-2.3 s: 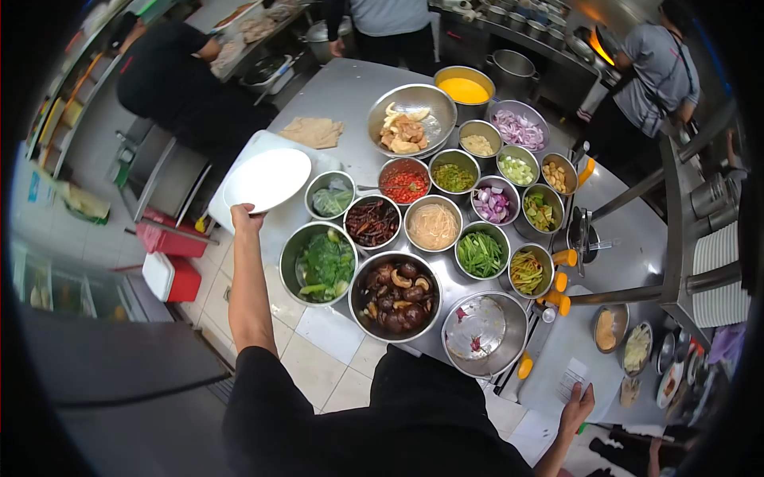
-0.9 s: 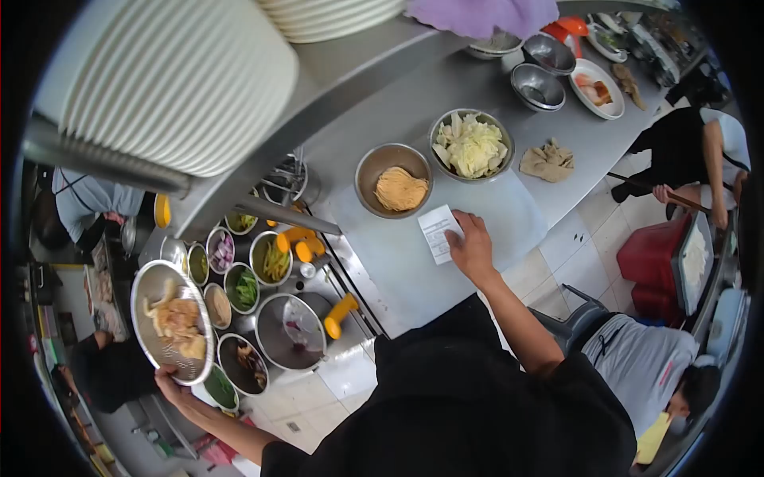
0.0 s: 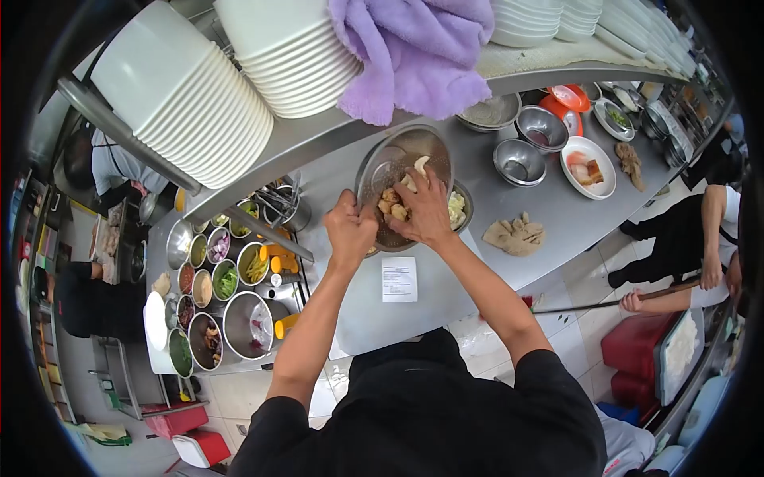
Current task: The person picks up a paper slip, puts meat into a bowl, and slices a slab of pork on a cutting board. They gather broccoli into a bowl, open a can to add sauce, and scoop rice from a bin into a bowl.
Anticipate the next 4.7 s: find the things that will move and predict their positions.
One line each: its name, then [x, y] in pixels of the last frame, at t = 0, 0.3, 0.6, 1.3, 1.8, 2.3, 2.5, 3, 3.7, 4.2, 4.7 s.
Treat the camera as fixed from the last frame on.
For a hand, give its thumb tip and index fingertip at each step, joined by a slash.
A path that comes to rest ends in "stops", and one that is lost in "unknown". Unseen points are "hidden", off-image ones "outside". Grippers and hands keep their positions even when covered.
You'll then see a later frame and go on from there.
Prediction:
paper order slip: [399, 279] [399, 279] [399, 279] [399, 279] [399, 279] [399, 279] [374, 273] [405, 277] [587, 403] [675, 260] [716, 204]
steel colander: [403, 181] [403, 159] [371, 166] [309, 246] [186, 341] [158, 255] [172, 245] [172, 245] hidden hidden hidden
pile of fried food pieces: [401, 197] [421, 196] [422, 200] [429, 209] [401, 159] [396, 155] [394, 153] [388, 149] stops
steel bowl of cabbage: [455, 207] [455, 207] [455, 207] [432, 210] [403, 161] [397, 157] [394, 156] [388, 152] stops
steel bowl of noodles: [358, 228] [358, 228] [358, 228] [358, 228] [358, 228] [358, 228] [358, 228] [358, 228] [331, 179] stops
left hand: [361, 207]/[357, 212] [379, 190]/[375, 198] [346, 195]/[344, 203] [281, 299]/[280, 307] [200, 401]/[192, 392] [161, 281]/[163, 282] [167, 268]/[169, 267] [331, 274]/[333, 268] [340, 180]/[349, 183] [545, 294]/[542, 297] [648, 225]/[644, 228]
right hand: [393, 217]/[396, 184] [411, 210]/[417, 187] [411, 214]/[418, 188] [454, 218]/[451, 214] [419, 166]/[420, 165] [429, 195]/[438, 186] [420, 285]/[434, 267] [429, 283]/[443, 277] [570, 405]/[572, 402] [639, 271]/[646, 265] [692, 227]/[690, 223]

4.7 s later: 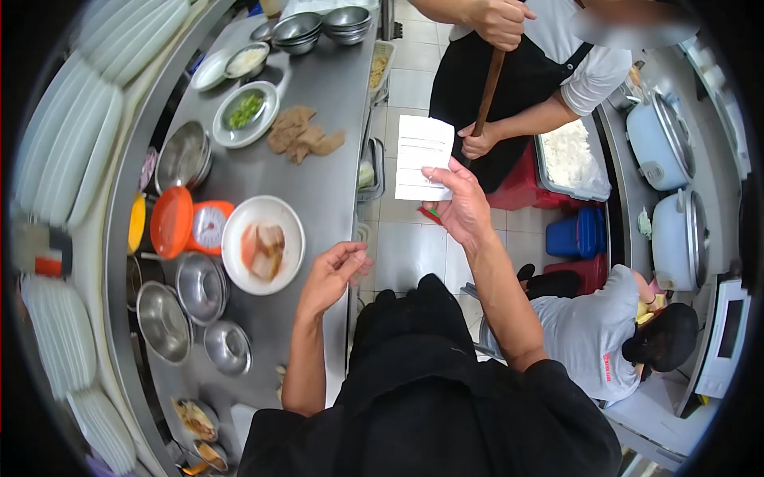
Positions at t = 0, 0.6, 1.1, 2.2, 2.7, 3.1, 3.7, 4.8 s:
paper order slip: [424, 159] [372, 12] outside hidden hidden hidden hidden hidden
left hand: [362, 250]/[366, 246] [369, 199]/[370, 203] [306, 108]/[311, 108] [332, 37]/[329, 46] [348, 42]/[344, 52] [306, 29]/[300, 37] outside unknown
right hand: [431, 165]/[423, 152] [378, 20]/[372, 18] outside outside outside outside outside unknown

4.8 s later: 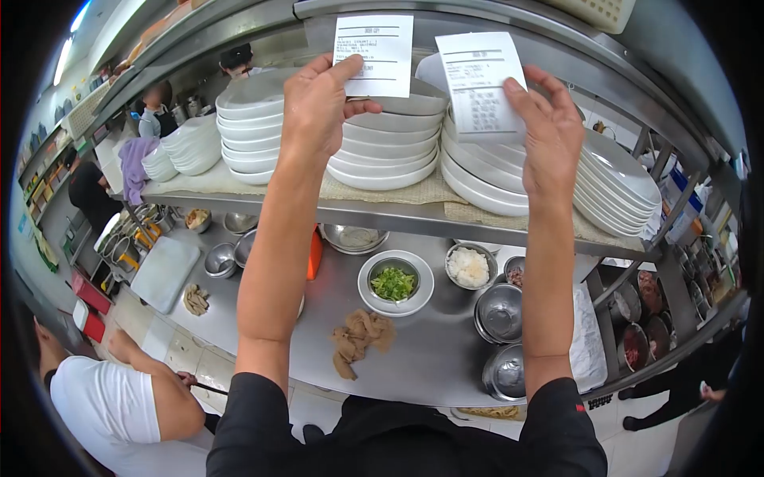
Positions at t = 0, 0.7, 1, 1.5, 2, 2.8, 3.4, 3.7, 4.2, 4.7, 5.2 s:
short printed order slip: [372, 56] [386, 46] [385, 47] [386, 44] [372, 42] [352, 39] [352, 39] [352, 39] [352, 39] hidden hidden
long printed order slip: [482, 86] [465, 62] [464, 62] [466, 63] [455, 58] [437, 50] [437, 50] [437, 50] [437, 50] hidden hidden
steel mixing bowl: [501, 312] [501, 312] [501, 312] [501, 312] [501, 312] [487, 310] [550, 337] [571, 336] [579, 336] [577, 338] [554, 326]
handful of raw red meat: hidden hidden hidden hidden hidden hidden hidden hidden hidden [640, 336] [552, 323]
left hand: [360, 53]/[364, 54] [368, 39]/[378, 43] [366, 37]/[373, 43] [376, 32]/[375, 38] [340, 65]/[323, 63] [484, 306]/[481, 315] [544, 325]/[538, 332] [563, 327]/[558, 336] [574, 327]/[565, 334] [576, 331]/[570, 337] [540, 326]/[541, 329]
right hand: [513, 82]/[518, 74] [483, 31]/[496, 42] [485, 37]/[499, 58] [492, 34]/[505, 60] [533, 171]/[531, 177] [518, 348]/[517, 339] [621, 334]/[629, 329] [623, 331]/[623, 331] [642, 328]/[642, 337] [658, 326]/[661, 322] [559, 319]/[567, 300]

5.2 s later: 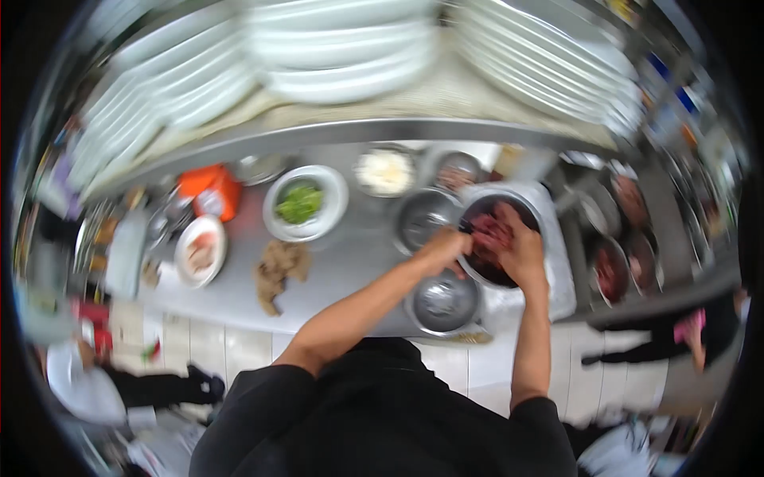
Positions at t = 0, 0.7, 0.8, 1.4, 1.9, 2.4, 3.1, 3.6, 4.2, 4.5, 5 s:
steel mixing bowl: [498, 238] [206, 187] [189, 186] [196, 182] [196, 189] [260, 201] [353, 277] stops
handful of raw red meat: [489, 236] [209, 189] [190, 187] [198, 181] [227, 190] [267, 204] [355, 279] stops
white plate with bowl of chopped greens: [304, 203] [304, 203] [304, 203] [304, 203] [304, 203] [304, 203] [304, 203] [303, 204] [322, 169] stops
left hand: [465, 243]/[470, 246] [193, 202]/[198, 202] [184, 196]/[189, 193] [177, 182]/[182, 185] [181, 181]/[187, 182] [230, 209]/[232, 206] [323, 284]/[323, 275] [287, 236]/[292, 234] [314, 189]/[319, 192] [315, 206]/[321, 209] [321, 187]/[326, 193]
right hand: [488, 236]/[500, 209] [202, 183]/[199, 178] [184, 181]/[186, 173] [258, 265]/[262, 252] [272, 261]/[281, 245] [599, 254]/[605, 252] [603, 254]/[604, 246] [624, 248]/[622, 249] [601, 250]/[606, 244] [599, 248]/[609, 241] [610, 254]/[610, 249]

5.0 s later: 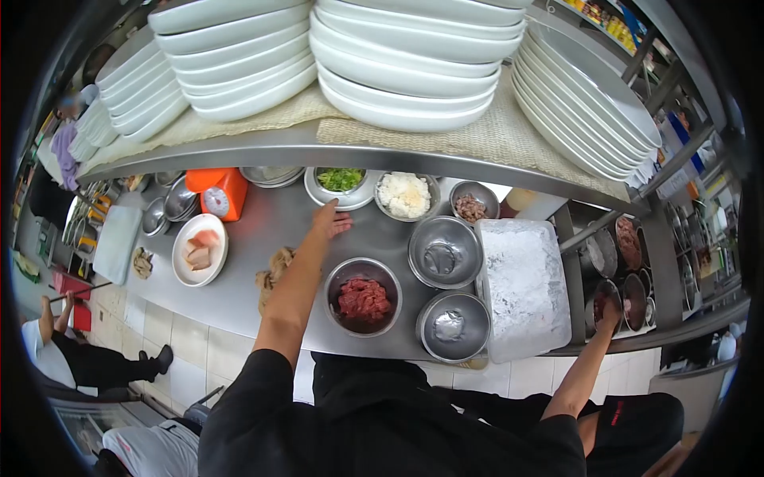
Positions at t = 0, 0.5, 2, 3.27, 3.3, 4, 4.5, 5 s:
steel mixing bowl: [363, 297] [363, 297] [241, 242] [273, 276] stops
handful of raw red meat: [364, 301] [364, 301] [246, 248] [274, 282] stops
brown cleaning rag: [275, 274] [275, 274] hidden [371, 320] stops
left hand: [337, 201]/[340, 207] [325, 209]/[325, 217] [113, 146]/[119, 137] [119, 259]/[151, 262] [99, 273]/[134, 276] unknown
right hand: [605, 293]/[605, 288] [624, 287]/[619, 284] [265, 257]/[269, 227] [369, 301]/[371, 290] [373, 298]/[375, 287] [434, 270]/[440, 256] [434, 270]/[441, 258] [399, 269]/[403, 255]

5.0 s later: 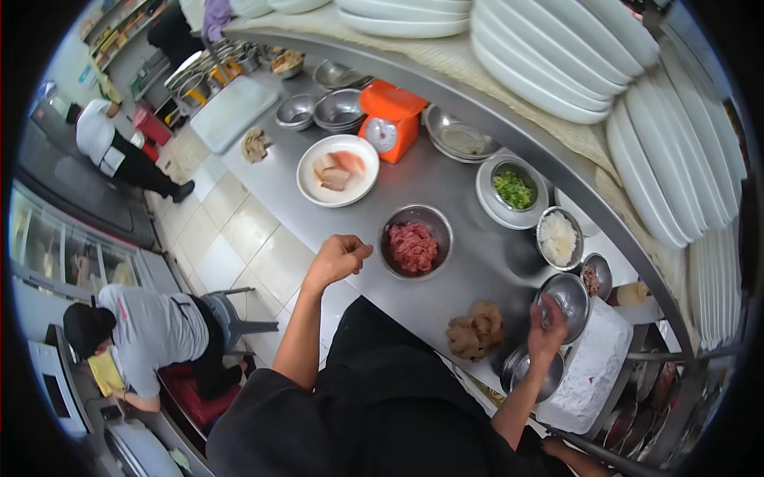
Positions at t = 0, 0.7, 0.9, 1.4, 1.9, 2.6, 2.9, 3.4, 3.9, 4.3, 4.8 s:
left hand: [368, 244]/[362, 254] [276, 149]/[284, 153] [280, 162]/[289, 167] [285, 204]/[290, 213] [220, 177]/[226, 183] [219, 172]/[222, 178] [215, 180]/[219, 186] [214, 171]/[218, 176] [230, 167]/[233, 171] [232, 164]/[235, 167] [234, 162]/[237, 165]

